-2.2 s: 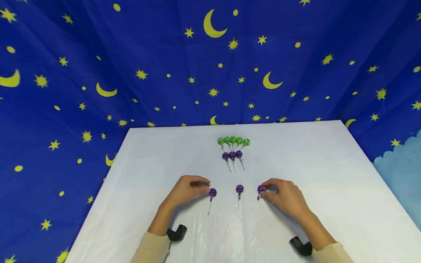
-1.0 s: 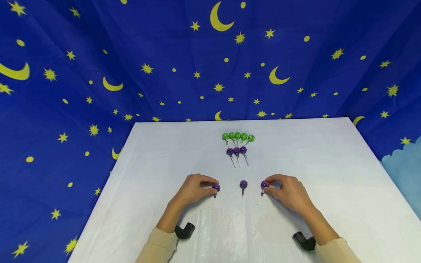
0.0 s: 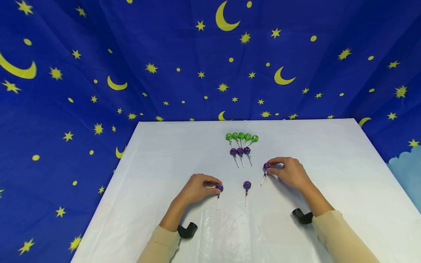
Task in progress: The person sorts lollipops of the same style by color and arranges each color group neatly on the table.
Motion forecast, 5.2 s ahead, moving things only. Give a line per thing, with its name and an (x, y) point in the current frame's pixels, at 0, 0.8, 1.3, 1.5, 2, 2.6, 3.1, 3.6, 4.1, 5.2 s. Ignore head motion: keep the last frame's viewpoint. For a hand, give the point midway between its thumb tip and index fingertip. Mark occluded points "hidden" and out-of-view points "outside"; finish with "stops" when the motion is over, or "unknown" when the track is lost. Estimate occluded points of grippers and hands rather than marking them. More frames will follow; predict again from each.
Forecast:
purple lollipop: (266, 169) (259, 155) (256, 152) stops
right hand: (267, 167) (260, 153) (256, 150) (255, 151) (254, 151) (257, 152) (254, 161) (250, 170) (246, 183) (246, 185)

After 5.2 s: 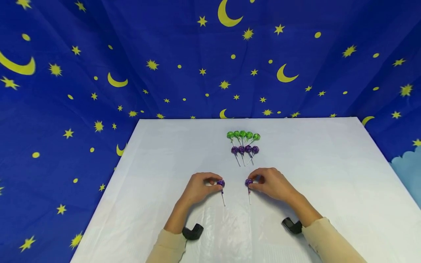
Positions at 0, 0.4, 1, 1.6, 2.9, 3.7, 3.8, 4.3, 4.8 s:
purple lollipop: (221, 185) (222, 181) (225, 169) (226, 157) (229, 150) stops
purple lollipop: (249, 184) (249, 184) (249, 184) (249, 184) (249, 183) (249, 184) (249, 184) (249, 185) (259, 175)
left hand: (221, 184) (221, 179) (224, 167) (226, 156) (229, 149) stops
right hand: (248, 184) (248, 184) (248, 183) (248, 183) (248, 183) (248, 183) (248, 183) (247, 183) (258, 174)

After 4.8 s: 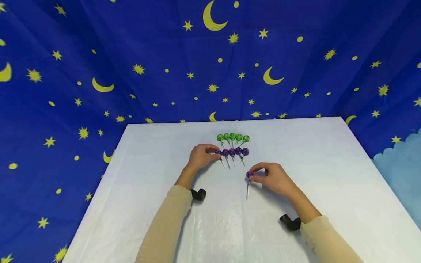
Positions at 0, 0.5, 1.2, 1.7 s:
purple lollipop: (249, 176) (255, 164) (254, 158) (253, 154)
right hand: (248, 175) (254, 163) (254, 157) (254, 153)

